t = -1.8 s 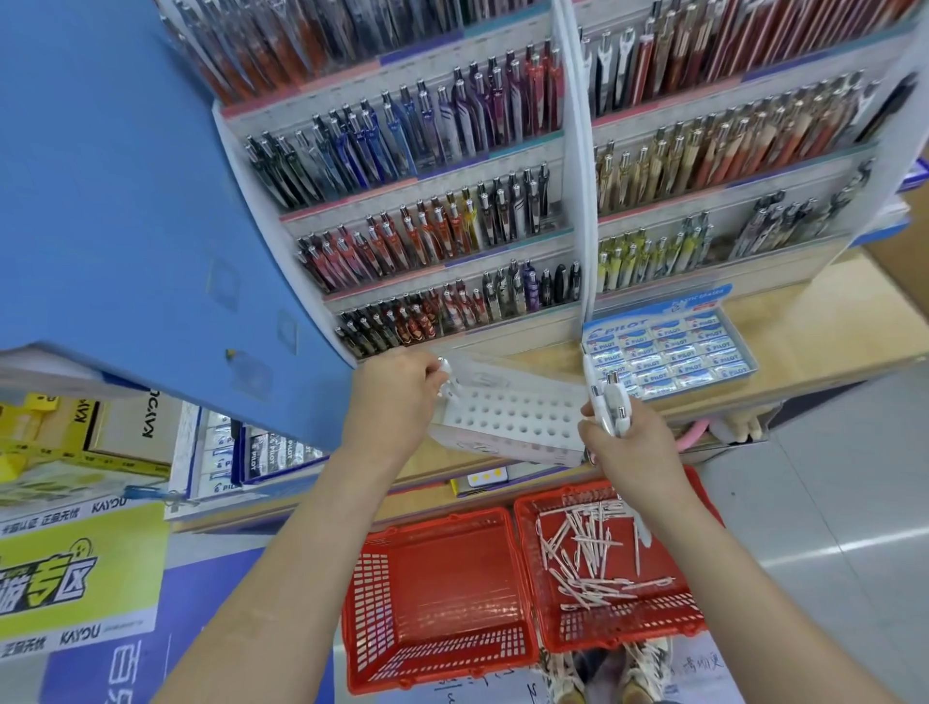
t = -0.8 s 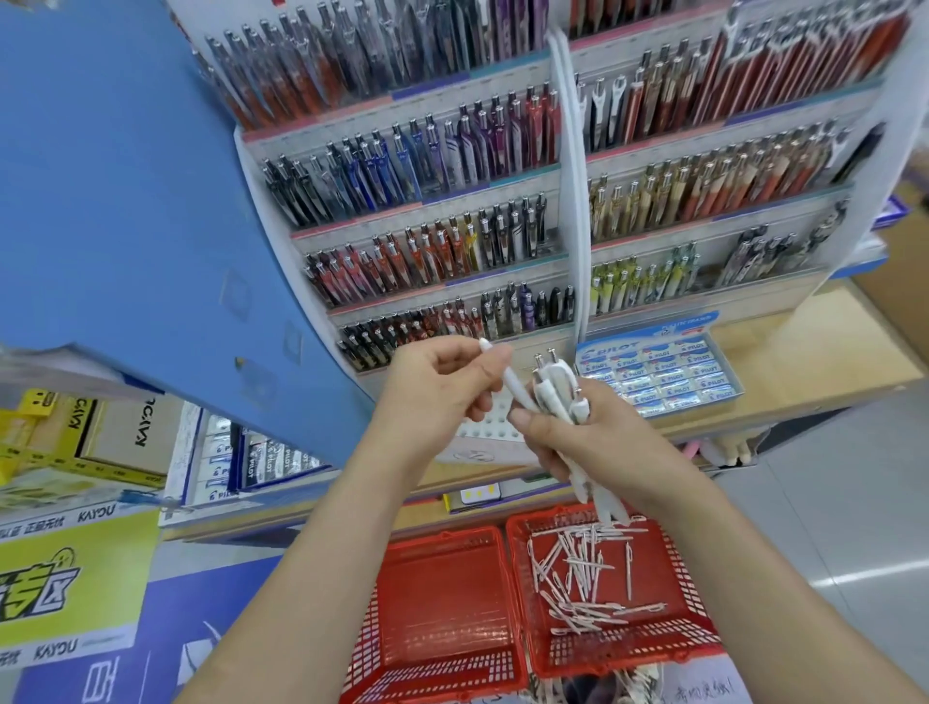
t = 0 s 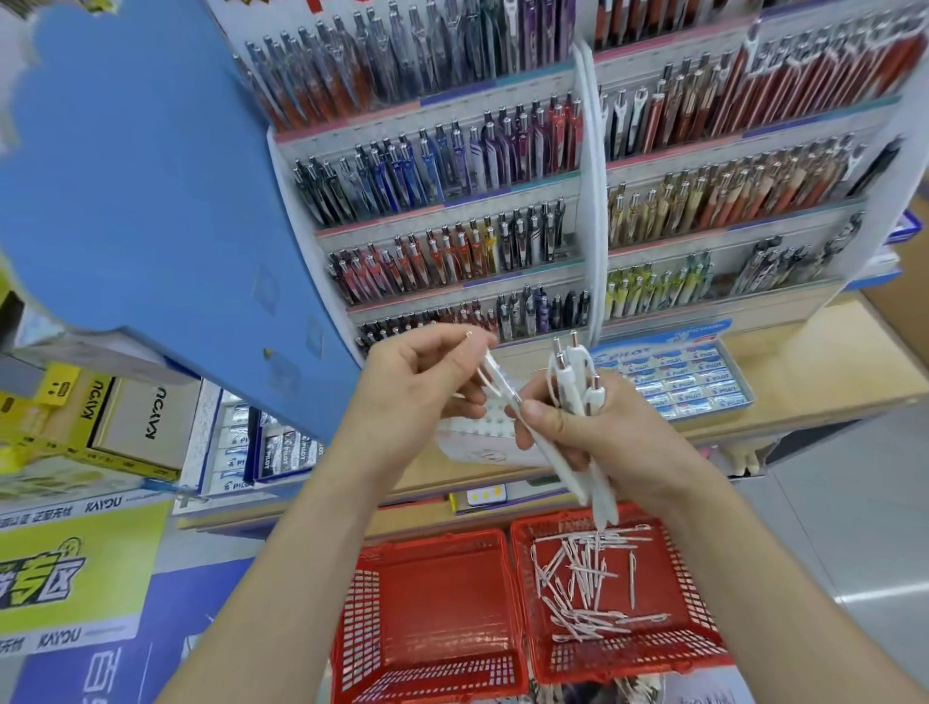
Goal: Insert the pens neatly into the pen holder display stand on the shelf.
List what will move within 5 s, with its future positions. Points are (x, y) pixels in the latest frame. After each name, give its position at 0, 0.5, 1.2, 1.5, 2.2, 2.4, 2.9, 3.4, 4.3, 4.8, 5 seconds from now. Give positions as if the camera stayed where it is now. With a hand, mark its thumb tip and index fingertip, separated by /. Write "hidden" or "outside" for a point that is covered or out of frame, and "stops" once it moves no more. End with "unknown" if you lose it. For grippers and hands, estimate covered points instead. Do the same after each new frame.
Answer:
clear perforated pen holder: (491, 433) (491, 433) (491, 433) (491, 433) (491, 433) (491, 433) (510, 400) (510, 390) (512, 397) stops
bunch of white pens: (584, 414) (619, 428) (603, 434) (593, 440) (598, 437) (603, 438) (615, 410) (595, 412) (592, 409) (590, 456) (603, 454)
white pen: (530, 421) (438, 402) (449, 408) (451, 404) hidden hidden hidden hidden hidden hidden hidden
white pen: hidden hidden hidden hidden (506, 411) (460, 396) (439, 410) (444, 395) (444, 387) hidden hidden
white pen: hidden hidden hidden hidden hidden hidden hidden hidden hidden (545, 412) (525, 402)
left hand: (480, 347)/(496, 344) (419, 371)/(424, 372) (451, 397)/(450, 397) (455, 393)/(446, 393) (459, 382)/(466, 381) (419, 377)/(421, 380) (438, 392)/(432, 398) (435, 396)/(436, 398) (441, 387)/(426, 404) (543, 380)/(543, 395) (477, 357)/(484, 353)
right hand: (520, 409)/(520, 427) (591, 366)/(584, 386) (576, 385)/(572, 404) (561, 394)/(548, 412) (544, 412)/(549, 432) (572, 409)/(556, 399) (579, 416)/(595, 422) (580, 415)/(587, 423) (571, 407)/(574, 415) (524, 415)/(511, 437) (546, 402)/(529, 433)

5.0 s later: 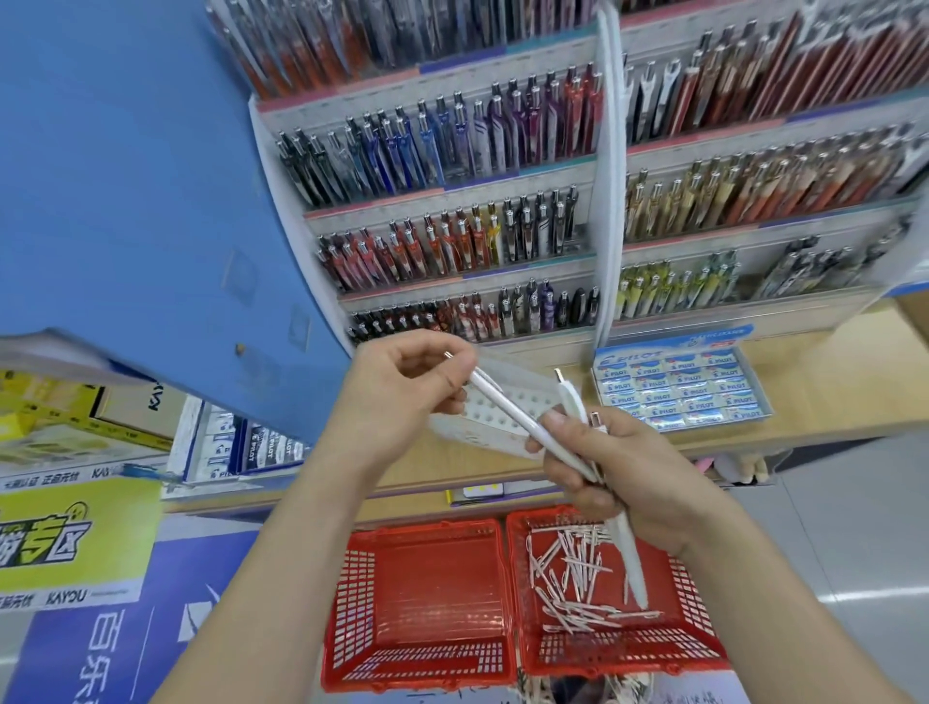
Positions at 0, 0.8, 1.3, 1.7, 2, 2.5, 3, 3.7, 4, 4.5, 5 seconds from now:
bunch of white pens: (602, 479) (616, 463) (616, 468) (599, 473) (592, 462) hidden hidden hidden hidden hidden hidden
white pen: (520, 415) (450, 367) (456, 370) (461, 363) hidden hidden hidden hidden hidden hidden hidden
white pen: hidden hidden hidden (583, 424) (559, 410) (509, 395) (440, 365) (456, 376) (457, 374) hidden hidden
white pen: hidden hidden hidden hidden hidden (631, 503) (617, 473) (624, 458) (607, 444) (535, 416) (439, 375)
left hand: (470, 362)/(478, 358) (441, 338)/(442, 336) (459, 349)/(455, 347) (464, 341)/(464, 340) (518, 355)/(522, 367) (461, 365)/(467, 355) (422, 337)/(428, 340) (456, 362)/(452, 356) (459, 360)/(452, 357) (507, 384)/(514, 379) (416, 342)/(428, 351)
right hand: (543, 418)/(523, 449) (591, 410)/(576, 393) (587, 406)/(564, 405) (558, 415)/(533, 421) (541, 428)/(526, 437) (553, 413)/(533, 438) (603, 431)/(588, 389) (619, 401)/(577, 405) (592, 424)/(565, 396) (551, 425)/(529, 440) (593, 411)/(573, 409)

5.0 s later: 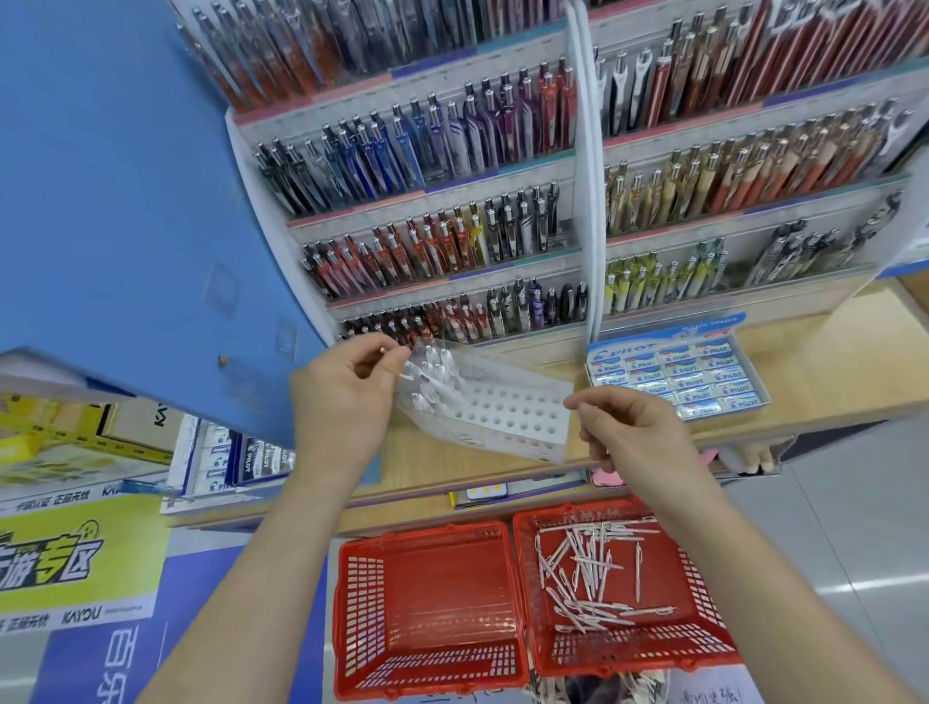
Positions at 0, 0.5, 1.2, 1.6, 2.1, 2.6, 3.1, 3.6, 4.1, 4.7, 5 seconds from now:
bunch of white pens: hidden hidden hidden hidden hidden hidden (598, 548) (613, 555) (632, 577) (718, 614) (747, 617)
handful of white pens: hidden hidden hidden hidden hidden hidden (578, 545) (582, 552) (593, 544) (648, 560) (712, 553)
left hand: (401, 345)/(412, 353) (438, 370)/(436, 373) (435, 374)/(435, 374) (429, 362)/(432, 365) (552, 574)/(565, 567) (579, 602)/(574, 592) (586, 561)/(565, 546) (592, 566)/(585, 567) (601, 553)/(598, 564) (671, 559)/(668, 578) (743, 565)/(732, 572)
right hand: (583, 406)/(563, 406) (563, 420)/(566, 404) (563, 414)/(567, 400) (606, 403)/(590, 405) (708, 573)/(699, 576) (635, 590)/(637, 585) (595, 560)/(607, 549) (611, 567)/(618, 559) (619, 557)/(616, 563) (699, 582)/(694, 603) (730, 565)/(696, 561)

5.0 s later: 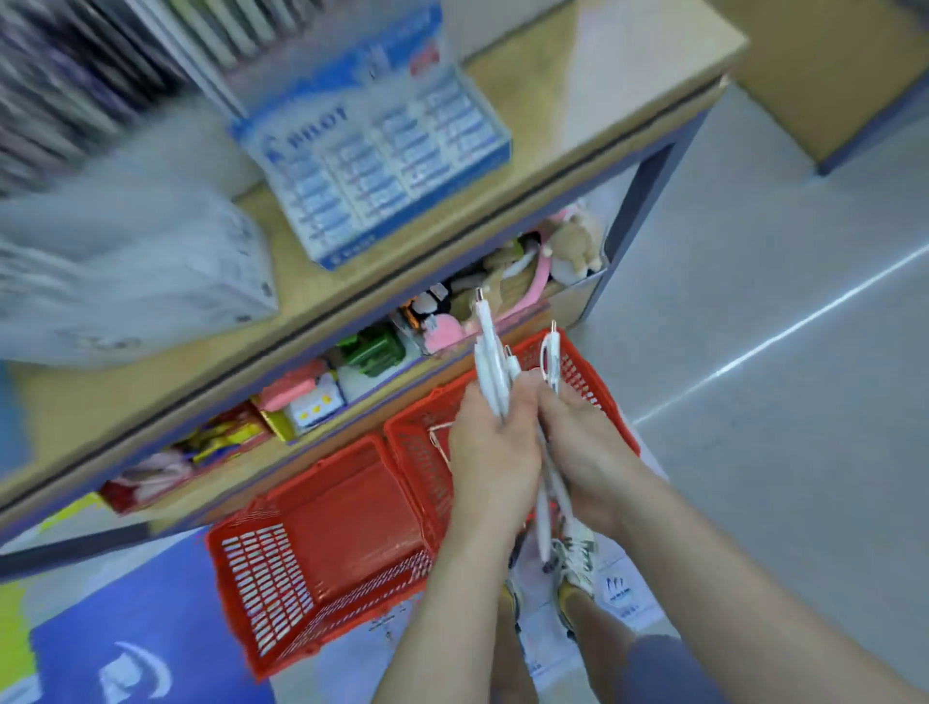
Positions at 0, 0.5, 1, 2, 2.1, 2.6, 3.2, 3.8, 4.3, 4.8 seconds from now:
clear perforated pen holder: (131, 283) (131, 283) (131, 283) (131, 283) (121, 269) (82, 291) outside outside stops
bunch of white pens: (552, 428) (395, 431) outside (208, 220) (223, 213) (188, 261) (196, 276) (167, 252) outside outside
left hand: (528, 370)/(525, 384) (324, 331)/(358, 288) outside outside outside outside outside outside outside outside
right hand: (522, 376)/(488, 389) (315, 337)/(318, 400) outside (148, 228)/(146, 214) (180, 238)/(173, 228) (172, 331)/(169, 308) (163, 336)/(189, 323) (104, 247)/(104, 276) outside outside

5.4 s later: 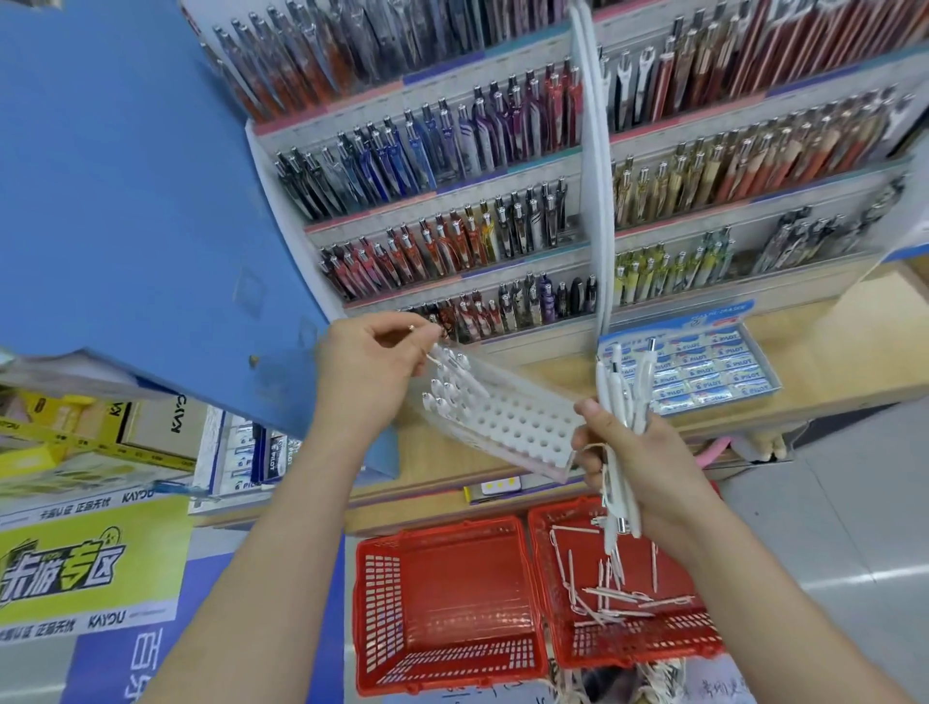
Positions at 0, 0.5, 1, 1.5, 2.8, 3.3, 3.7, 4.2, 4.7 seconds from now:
bunch of white pens: (621, 435) (637, 454) (630, 458) (609, 455) (579, 442) (645, 444) (652, 462) (639, 452) (630, 435)
white pen: (453, 366) (472, 371) (480, 370) hidden hidden hidden hidden hidden hidden
white pen: hidden hidden hidden (574, 424) (531, 459) (463, 391) (472, 384) (478, 379) hidden
white pen: hidden hidden hidden hidden hidden hidden hidden (613, 421) (558, 427)
left hand: (435, 326)/(437, 325) (475, 345)/(471, 345) (484, 354)/(477, 355) (555, 398)/(567, 411) (482, 402)/(487, 384) (440, 358)/(445, 357) (470, 362)/(470, 369) (482, 368)/(475, 378) (531, 383)/(525, 380)
right hand: (577, 403)/(578, 411) (595, 425)/(599, 437) (584, 430)/(587, 445) (563, 428)/(555, 447) (516, 444)/(519, 454) (603, 429)/(605, 416) (614, 434)/(601, 415) (601, 413)/(573, 406) (570, 416)/(549, 416)

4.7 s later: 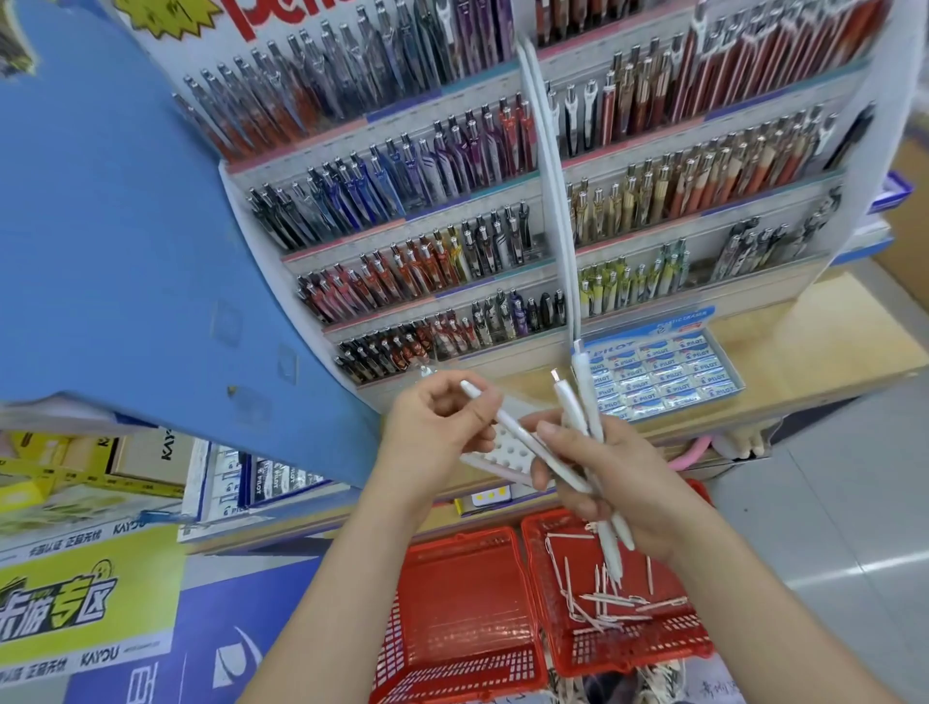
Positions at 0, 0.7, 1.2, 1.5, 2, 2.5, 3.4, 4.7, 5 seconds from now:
bunch of white pens: (592, 443) (573, 432) (642, 437) (636, 449) (615, 442) (590, 443) (591, 438) (546, 413) (570, 398)
white pen: (525, 438) (515, 435) (456, 388) (466, 391) (470, 381) hidden hidden hidden hidden
white pen: hidden hidden hidden hidden hidden (527, 419) (442, 413) hidden hidden
white pen: hidden hidden hidden hidden hidden hidden hidden (516, 426) (483, 407)
left hand: (498, 397)/(493, 395) (478, 384)/(483, 373) (437, 369)/(444, 371) (461, 374)/(457, 378) (478, 373)/(467, 365) (499, 378)/(498, 398) (427, 388)/(427, 388) (487, 389)/(489, 390) (430, 389)/(437, 378)
right hand: (535, 427)/(517, 428) (502, 440)/(518, 443) (605, 444)/(585, 412) (592, 429)/(581, 410) (571, 436)/(547, 427) (541, 429)/(516, 447) (568, 429)/(551, 414) (538, 439)/(515, 460) (558, 414)/(541, 438)

